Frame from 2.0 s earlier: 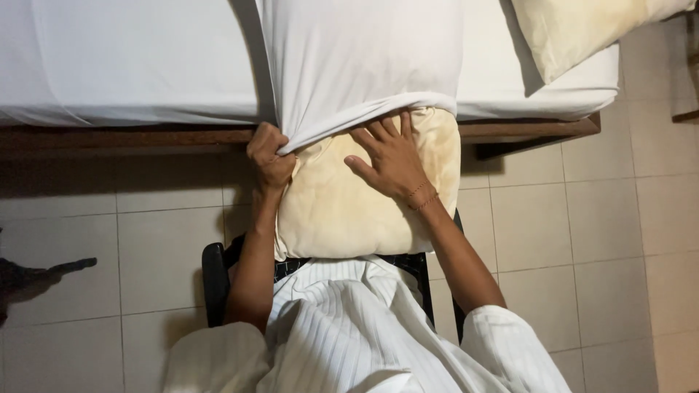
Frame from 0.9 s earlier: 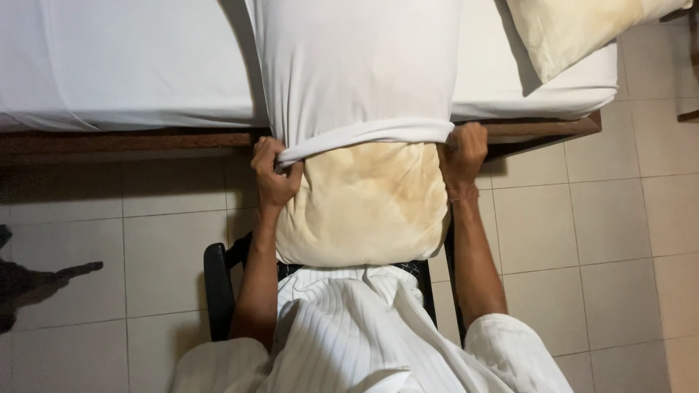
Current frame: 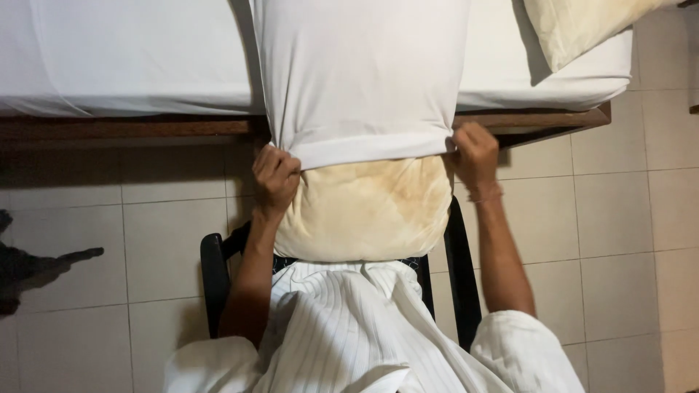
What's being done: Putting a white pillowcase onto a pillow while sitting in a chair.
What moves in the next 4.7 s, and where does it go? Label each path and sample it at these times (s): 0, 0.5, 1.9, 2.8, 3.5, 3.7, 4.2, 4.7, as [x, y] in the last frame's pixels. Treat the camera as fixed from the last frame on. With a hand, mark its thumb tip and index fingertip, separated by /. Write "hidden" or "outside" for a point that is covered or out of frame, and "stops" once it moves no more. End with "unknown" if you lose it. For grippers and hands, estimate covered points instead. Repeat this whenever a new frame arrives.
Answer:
white pillowcase: [360, 79] [358, 84] [503, 57] [404, 32] [367, 43] [340, 45] [307, 55] [317, 72]
stained cream pillow: [363, 210] [356, 210] [487, 198] [395, 195] [361, 193] [342, 183] [315, 183] [320, 198]
left hand: [291, 160]/[292, 165] [280, 162]/[279, 151] [366, 157]/[364, 141] [401, 107]/[370, 89] [361, 144]/[317, 116] [306, 146]/[270, 124] [251, 152]/[231, 135] [237, 152]/[226, 150]
right hand: [449, 141]/[459, 144] [453, 148]/[450, 133] [646, 105]/[673, 98] [401, 211]/[390, 171] [365, 182]/[356, 159] [396, 119]/[402, 93] [371, 109]/[377, 90] [384, 134]/[388, 139]

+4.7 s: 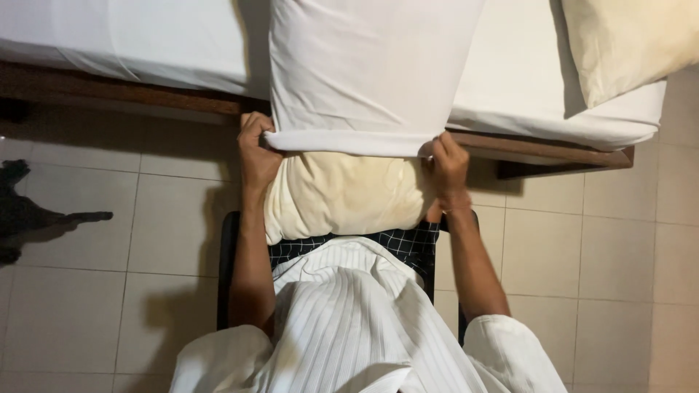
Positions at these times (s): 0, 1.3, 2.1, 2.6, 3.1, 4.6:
white pillowcase: [369, 74] [364, 91] [402, 64] [412, 69] [403, 95] [396, 105]
stained cream pillow: [349, 194] [349, 206] [383, 160] [390, 166] [384, 203] [384, 207]
left hand: [279, 137]/[271, 134] [278, 146]/[272, 141] [312, 101]/[306, 94] [328, 116]/[323, 96] [318, 151]/[299, 153] [330, 157]/[317, 146]
right hand: [419, 143]/[423, 149] [436, 162]/[440, 161] [483, 127]/[480, 127] [489, 133]/[495, 122] [476, 161]/[485, 163] [467, 167]/[481, 163]

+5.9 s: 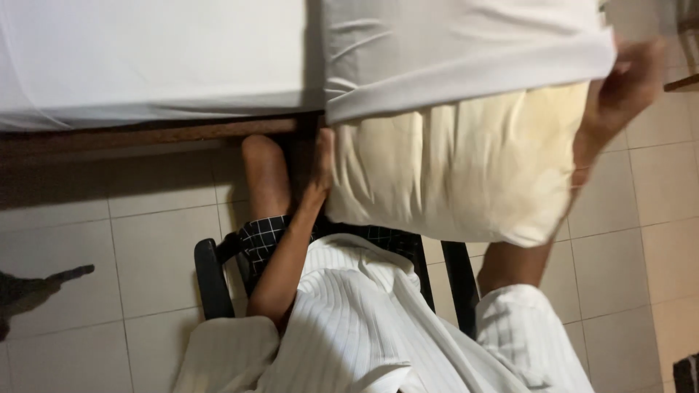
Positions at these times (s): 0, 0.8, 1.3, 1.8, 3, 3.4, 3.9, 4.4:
white pillowcase: [461, 50] [336, 41] [318, 51] [311, 63] [300, 63] [326, 43] [319, 43] [322, 58]
stained cream pillow: [457, 166] [319, 187] [320, 175] [319, 179] [323, 176] [335, 140] [330, 140] [335, 159]
left hand: [341, 136]/[330, 112] [292, 136]/[277, 72] [262, 134]/[247, 99] [229, 135]/[223, 131] [225, 131]/[215, 119] [237, 103]/[222, 83] [255, 127]/[243, 99] [254, 133]/[251, 139]
right hand: [600, 57]/[593, 64] [330, 123]/[358, 73] [401, 98]/[401, 87] [400, 116]/[407, 117] [417, 99]/[424, 99] [429, 74]/[429, 60] [415, 111]/[423, 75] [415, 105]/[420, 115]

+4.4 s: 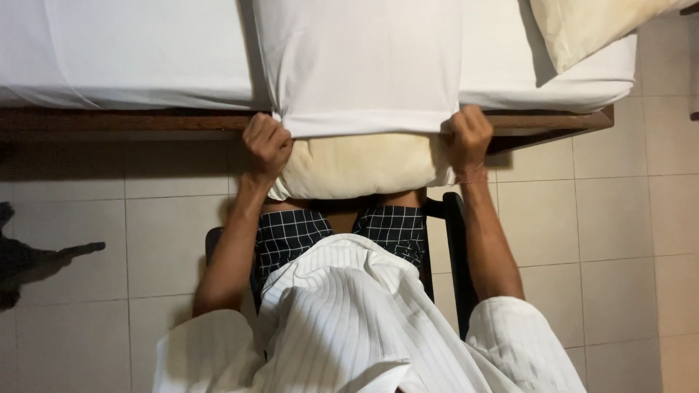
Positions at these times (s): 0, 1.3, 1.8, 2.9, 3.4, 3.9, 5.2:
white pillowcase: [360, 66] [363, 69] [362, 74] [359, 96] [357, 92] [468, 60] [357, 41]
stained cream pillow: [363, 165] [368, 156] [361, 168] [361, 185] [361, 183] [443, 146] [374, 129]
left hand: [286, 134]/[283, 139] [281, 112]/[274, 120] [274, 143]/[277, 131] [300, 162]/[286, 154] [308, 157]/[276, 138] [377, 125]/[372, 106] [308, 119]/[293, 110]
right hand: [446, 119]/[450, 129] [441, 108]/[452, 123] [442, 139]/[454, 126] [445, 160]/[442, 147] [437, 135]/[448, 137] [610, 79]/[627, 77] [389, 75]/[391, 55]

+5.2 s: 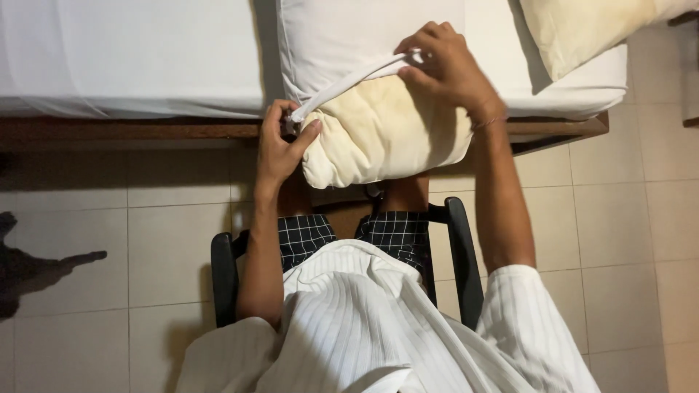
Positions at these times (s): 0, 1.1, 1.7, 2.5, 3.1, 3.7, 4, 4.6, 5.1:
white pillowcase: [366, 44] [365, 55] [360, 62] [363, 73] [362, 80] [361, 81] [356, 91] [359, 99] [361, 85]
stained cream pillow: [382, 131] [377, 145] [364, 147] [367, 158] [365, 163] [367, 163] [358, 177] [360, 182] [369, 161]
left hand: [317, 122]/[301, 113] [305, 123]/[297, 114] [278, 117]/[273, 120] [292, 138]/[294, 140] [291, 149]/[285, 136] [296, 152]/[293, 143] [274, 162]/[274, 164] [271, 175]/[277, 153] [288, 151]/[272, 144]
right hand: [397, 77]/[399, 59] [454, 96]/[458, 88] [465, 117]/[470, 116] [452, 120]/[460, 122] [456, 129]/[454, 108] [454, 131]/[456, 121] [451, 134]/[452, 143] [458, 161]/[448, 136] [452, 126]/[462, 129]

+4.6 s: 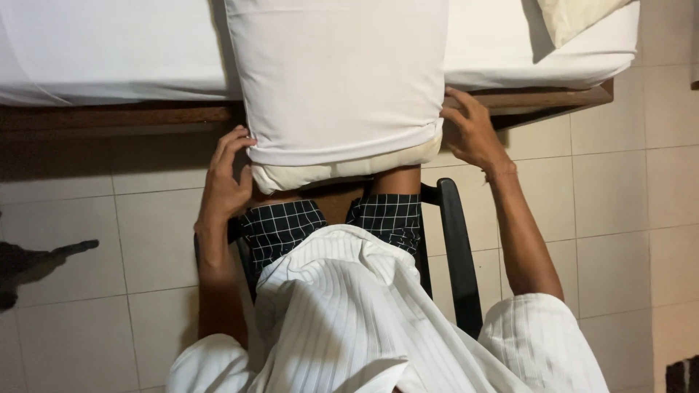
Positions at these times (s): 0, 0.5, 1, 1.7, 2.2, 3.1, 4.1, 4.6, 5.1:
white pillowcase: [340, 79] [343, 62] [336, 59] [340, 57] [334, 54] [329, 64] [330, 87] [338, 89] [335, 96]
stained cream pillow: [345, 170] [354, 146] [349, 146] [351, 141] [350, 136] [347, 135] hidden hidden hidden
left hand: [249, 167]/[252, 144] [267, 139]/[248, 132] [250, 145]/[238, 139] [249, 149]/[238, 154] [256, 138]/[243, 125] [272, 144]/[267, 138] [238, 169]/[230, 167] [230, 166]/[225, 180] [222, 173]/[215, 173]
right hand: [450, 142]/[439, 116] [444, 104]/[454, 107] [468, 106]/[454, 83] [438, 115]/[444, 119] [433, 103]/[446, 110] [407, 123]/[429, 114] [431, 152]/[435, 152] [442, 158]/[451, 166] [451, 157]/[463, 160]

